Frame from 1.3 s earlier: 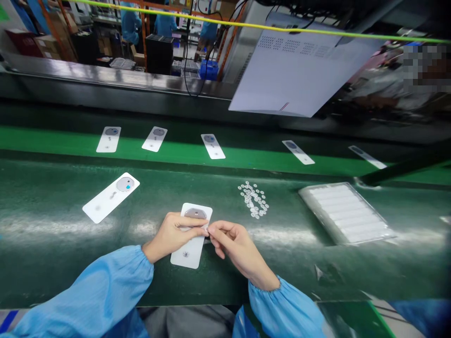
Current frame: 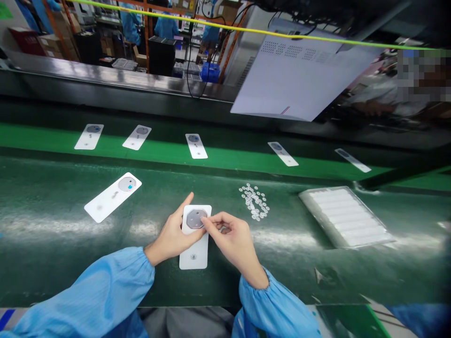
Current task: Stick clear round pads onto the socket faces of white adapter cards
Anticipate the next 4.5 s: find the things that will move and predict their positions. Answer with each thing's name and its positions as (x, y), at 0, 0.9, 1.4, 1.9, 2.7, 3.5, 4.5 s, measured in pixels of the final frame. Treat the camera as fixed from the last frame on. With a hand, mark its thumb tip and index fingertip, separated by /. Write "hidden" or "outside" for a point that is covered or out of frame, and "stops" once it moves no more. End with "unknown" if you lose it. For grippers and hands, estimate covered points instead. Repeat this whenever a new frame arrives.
white adapter card: (195, 237) (213, 153) (201, 129) stops
white adapter card: (89, 136) (89, 136) (59, 125) (38, 112) (196, 236) (187, 231) (203, 224)
left hand: (206, 229)/(190, 194) (136, 167)/(133, 158) (72, 127)/(66, 125) (67, 114)/(65, 117) (192, 212)/(189, 195) (183, 208)/(192, 203) (180, 201)/(184, 197)
right hand: (202, 219)/(207, 226) (219, 153)/(223, 172) (198, 199)/(198, 208) (197, 201)/(194, 211) (180, 237)/(180, 245) (195, 216)/(186, 214) unknown

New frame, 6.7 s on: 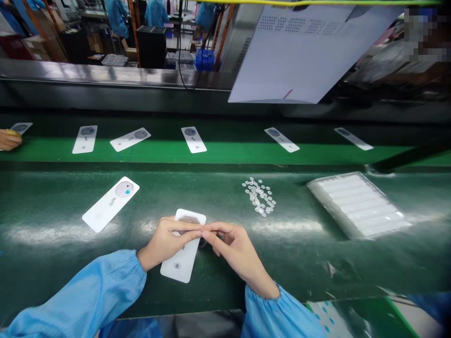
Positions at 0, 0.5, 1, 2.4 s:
left hand: (202, 234)/(205, 228) (201, 231)/(204, 233) (203, 237)/(205, 231) (194, 236)/(194, 205)

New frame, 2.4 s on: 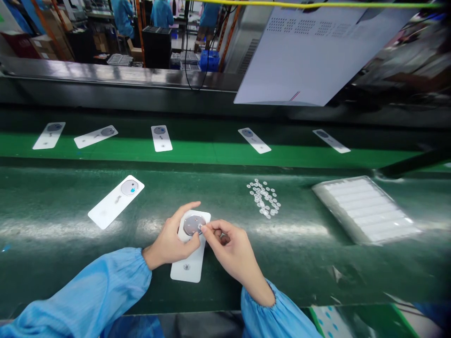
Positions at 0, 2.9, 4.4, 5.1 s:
white adapter card: (190, 246) (143, 137) stops
white adapter card: (161, 138) (113, 126) (203, 253) (207, 248)
left hand: (199, 236)/(199, 204) (137, 122)/(134, 118) (205, 223)/(211, 215) (208, 217)/(207, 209)
right hand: (202, 227)/(202, 234) (162, 212)/(161, 199) (213, 229)/(205, 230) (407, 332)/outside

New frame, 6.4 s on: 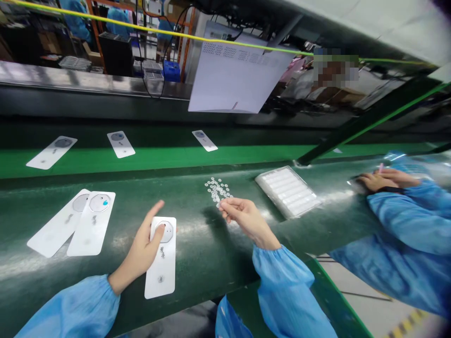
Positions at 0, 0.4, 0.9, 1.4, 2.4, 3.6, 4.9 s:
white adapter card: (161, 257) (153, 263) (151, 261) (151, 263) (160, 250) (158, 255) (161, 138)
clear round pad: (218, 205) (178, 233) (176, 232) (174, 232) (178, 232) (173, 234) hidden
left hand: (165, 226)/(164, 206) (178, 237)/(180, 237) (175, 233)/(180, 235) (175, 231)/(180, 232) (177, 240)/(176, 219) (172, 232)/(159, 207) unknown
right hand: (216, 203)/(217, 211) (175, 232)/(178, 237) (176, 233)/(176, 237) (177, 235)/(173, 235) (177, 232)/(179, 240) (173, 228)/(178, 231) (156, 193)/(154, 197)

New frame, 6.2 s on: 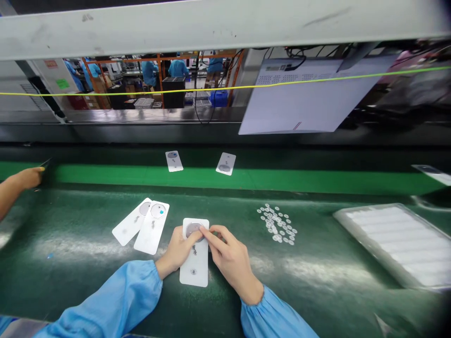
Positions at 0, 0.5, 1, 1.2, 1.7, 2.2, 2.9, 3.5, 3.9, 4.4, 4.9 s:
white adapter card: (195, 252) (196, 256) (199, 252) (202, 252) (199, 253) (199, 257) stops
clear round pad: hidden hidden hidden hidden (277, 235) (240, 245) (218, 251) (215, 253) (217, 251) (211, 244) (210, 242)
left hand: (205, 231)/(202, 240) (194, 231)/(196, 234) (200, 228)/(207, 232) (201, 227)/(209, 232) (199, 226)/(208, 232) (208, 242)/(213, 239) (219, 255)/(219, 251) (220, 257)/(218, 255) (217, 252)/(218, 253) (204, 249)/(209, 232) (207, 253)/(202, 215)

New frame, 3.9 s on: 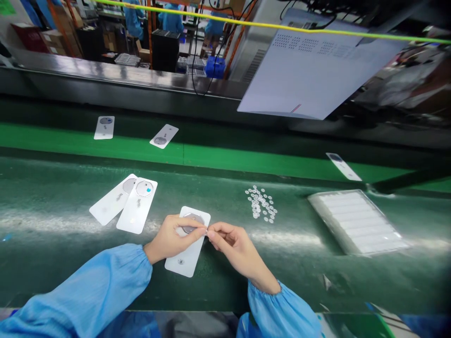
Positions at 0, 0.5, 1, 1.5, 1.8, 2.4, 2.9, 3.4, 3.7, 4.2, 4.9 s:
white adapter card: (187, 241) (188, 241) (189, 240) (184, 234) (183, 219) (200, 131) stops
white adapter card: (104, 127) (104, 127) (104, 127) (104, 127) (104, 127) (55, 117) (84, 107) (207, 272) (214, 271) (193, 265) (204, 266)
clear round pad: (206, 231) (200, 224) (199, 222) hidden hidden hidden hidden hidden hidden hidden hidden
left hand: (206, 232)/(207, 232) (193, 229)/(199, 212) (196, 232)/(193, 194) (200, 219)/(190, 196) (188, 208)/(179, 182) (62, 124)/(29, 120) (104, 131)/(104, 132) (197, 215)/(195, 209) (203, 225)/(200, 226) (187, 220)/(191, 226) (193, 221)/(200, 227)
right hand: (206, 233)/(207, 241) (203, 225)/(201, 232) (201, 223)/(200, 230) (204, 220)/(200, 229) (187, 222)/(190, 229) (184, 181)/(192, 194) (185, 176)/(185, 186) (188, 241)/(184, 252) (219, 236)/(207, 231) (201, 230)/(193, 229) (203, 231)/(195, 228)

